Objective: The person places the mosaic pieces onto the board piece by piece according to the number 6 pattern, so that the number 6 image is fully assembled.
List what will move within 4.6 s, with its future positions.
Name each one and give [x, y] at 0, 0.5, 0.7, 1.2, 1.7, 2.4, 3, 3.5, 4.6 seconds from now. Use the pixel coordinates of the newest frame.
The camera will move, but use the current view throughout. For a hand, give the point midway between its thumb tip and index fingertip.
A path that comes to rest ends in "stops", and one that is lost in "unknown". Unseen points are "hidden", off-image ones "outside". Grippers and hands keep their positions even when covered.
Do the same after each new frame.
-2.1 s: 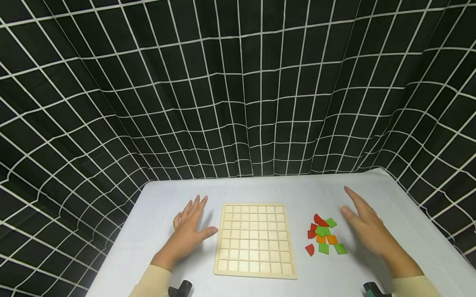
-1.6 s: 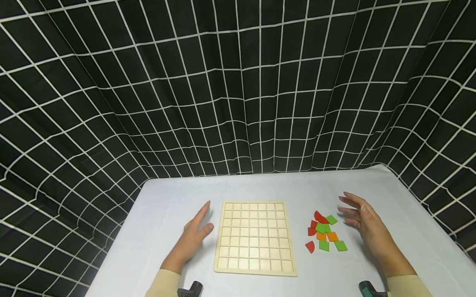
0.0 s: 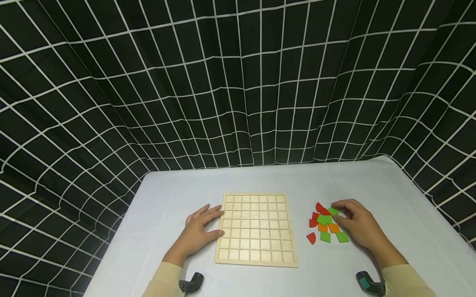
left hand: [228, 222] [230, 225] [230, 226] [232, 230] [235, 230] [235, 226] stops

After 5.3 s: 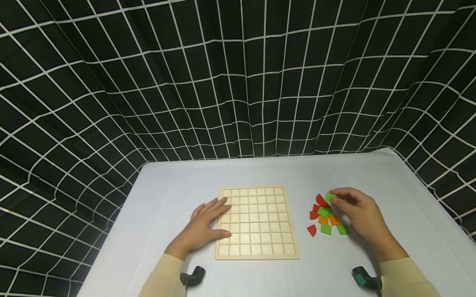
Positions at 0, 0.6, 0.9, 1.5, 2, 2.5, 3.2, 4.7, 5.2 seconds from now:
green square mosaic tile: [330, 198] [322, 198] [318, 198] [298, 199] [285, 196] [268, 196] [257, 192] [252, 199] [251, 199]
right hand: [335, 195] [328, 195] [324, 195] [304, 196] [291, 192] [274, 193] [261, 189] [257, 196] [255, 195]

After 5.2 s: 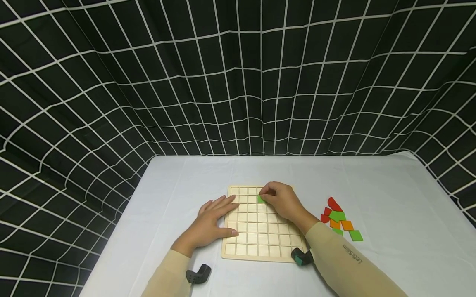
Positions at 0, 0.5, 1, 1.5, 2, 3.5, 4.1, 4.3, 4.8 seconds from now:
right hand: [265, 195] [265, 194] [268, 184] [275, 178] [285, 176] [338, 185] [351, 190] [354, 192] [349, 198]

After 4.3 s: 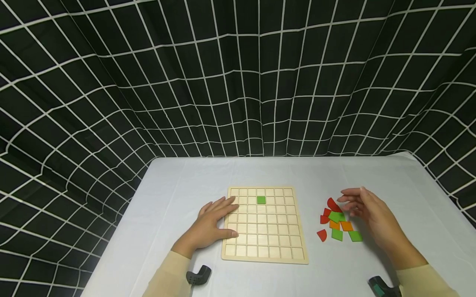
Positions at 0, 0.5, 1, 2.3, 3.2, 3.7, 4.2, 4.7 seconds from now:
right hand: [353, 192] [348, 199] [340, 209] [340, 216] [340, 211] [340, 210] stops

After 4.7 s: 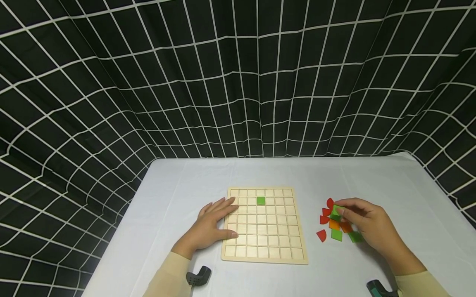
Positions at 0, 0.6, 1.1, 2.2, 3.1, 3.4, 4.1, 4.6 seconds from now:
green square mosaic tile: [337, 210] [328, 213] [322, 216] [295, 221] [269, 210] [264, 207] [263, 213] [263, 216]
right hand: [341, 207] [334, 210] [327, 214] [300, 218] [273, 209] [269, 205] [267, 212] [267, 214]

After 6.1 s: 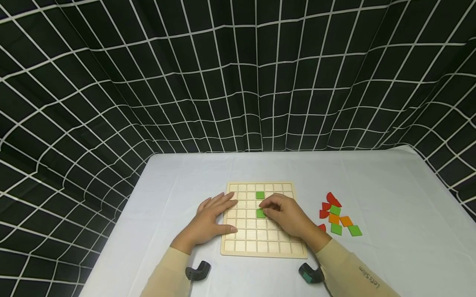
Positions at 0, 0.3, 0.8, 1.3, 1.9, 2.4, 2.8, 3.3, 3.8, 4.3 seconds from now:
right hand: [266, 210] [266, 208] [266, 204] [270, 197] [282, 185] [299, 173] [315, 166] [332, 159] [343, 164] [343, 175]

